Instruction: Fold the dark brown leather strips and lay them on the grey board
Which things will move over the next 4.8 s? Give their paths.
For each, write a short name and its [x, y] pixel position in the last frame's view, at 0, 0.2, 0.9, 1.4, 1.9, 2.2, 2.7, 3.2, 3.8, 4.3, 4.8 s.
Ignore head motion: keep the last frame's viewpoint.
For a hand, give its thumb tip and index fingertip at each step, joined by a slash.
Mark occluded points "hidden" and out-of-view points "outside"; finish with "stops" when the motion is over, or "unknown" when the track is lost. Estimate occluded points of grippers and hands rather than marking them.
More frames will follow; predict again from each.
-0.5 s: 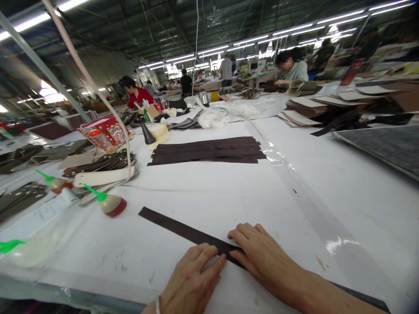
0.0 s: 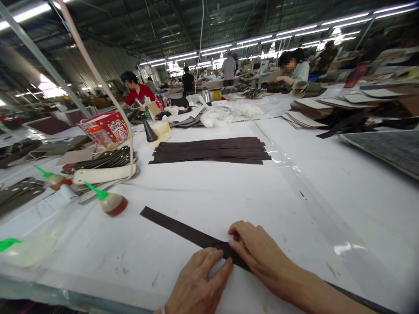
dark brown leather strip: [229, 252] [225, 250] [227, 255] [227, 254] [234, 259] [240, 262] [248, 266] stops
left hand: [219, 276]/[233, 260] [220, 275]/[234, 259] [204, 248]/[220, 243] [203, 252]/[222, 243] [202, 258]/[226, 246] [203, 258]/[229, 247] [220, 260]/[247, 254] [244, 280]/[271, 269] [248, 275]/[276, 265] [266, 276]/[286, 270] [261, 278]/[291, 272]
right hand: [232, 238]/[231, 240] [226, 240]/[224, 244] [232, 251]/[227, 253] [237, 259]/[232, 261] [251, 266]/[240, 264] [263, 272]/[252, 269] [281, 281]/[270, 276] [293, 290]/[291, 292] [311, 292]/[306, 293] [312, 290]/[314, 296] [325, 303]/[313, 295]

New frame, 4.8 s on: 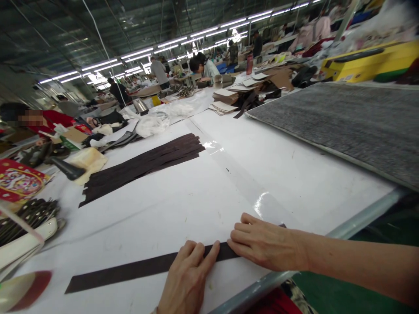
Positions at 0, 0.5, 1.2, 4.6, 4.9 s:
dark brown leather strip: [187, 259] [185, 260] [187, 262] [153, 175] [146, 170]
left hand: [202, 261]/[220, 241] [201, 259]/[232, 241] [229, 262]/[248, 243] [81, 193]/[82, 194] [89, 185]/[83, 185]
right hand: [239, 251]/[235, 249] [258, 249]/[252, 247] [266, 251]/[260, 247] [208, 142]/[201, 146] [196, 147]/[185, 147]

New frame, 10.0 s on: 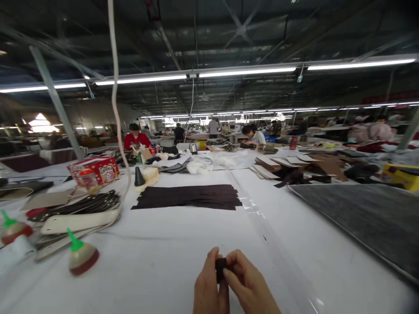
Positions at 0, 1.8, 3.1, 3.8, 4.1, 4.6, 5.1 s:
dark brown leather strip: [221, 269] [219, 288] [206, 290] [208, 291] [206, 291] [201, 288] [206, 286]
left hand: [223, 275]/[218, 251] [153, 280]/[148, 282] outside/[138, 303] outside/[135, 304] outside/[135, 304] outside/[132, 305] outside/[133, 307]
right hand: [224, 267]/[227, 272] [231, 252]/[232, 249] [153, 288]/[142, 294] [153, 301]/[141, 298] [150, 303]/[140, 298] [150, 301]/[134, 296] [159, 293]/[145, 298]

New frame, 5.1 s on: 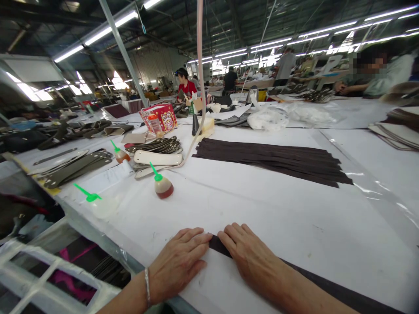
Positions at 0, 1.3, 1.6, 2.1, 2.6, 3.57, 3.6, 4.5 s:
dark brown leather strip: [314, 279] [361, 304] [364, 308] outside outside outside outside outside
left hand: [201, 261]/[212, 248] [225, 257]/[240, 247] [235, 268]/[252, 251] [267, 269]/[281, 255] [313, 298]/[347, 292] outside outside outside
right hand: [236, 247]/[222, 245] [285, 271]/[283, 279] [310, 282]/[306, 292] [359, 305]/outside [370, 312]/outside outside outside outside

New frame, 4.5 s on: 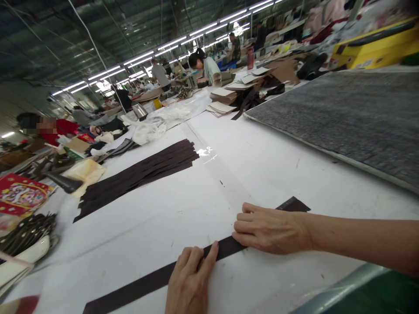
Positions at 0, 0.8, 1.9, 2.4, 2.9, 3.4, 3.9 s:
dark brown leather strip: [211, 253] [206, 260] [206, 260] [209, 258] [219, 255] [224, 253] [224, 255]
left hand: [201, 265]/[216, 242] [209, 257]/[238, 233] [238, 242]/[257, 230] [256, 244]/[273, 224] [264, 238]/[286, 218] [269, 238]/[292, 219] [270, 241]/[288, 221]
right hand: [245, 239]/[245, 241] [267, 230]/[272, 236] [292, 225]/[288, 227] [299, 224]/[295, 225] [317, 218]/[309, 218] [336, 213]/[322, 211] [332, 211]/[295, 199]

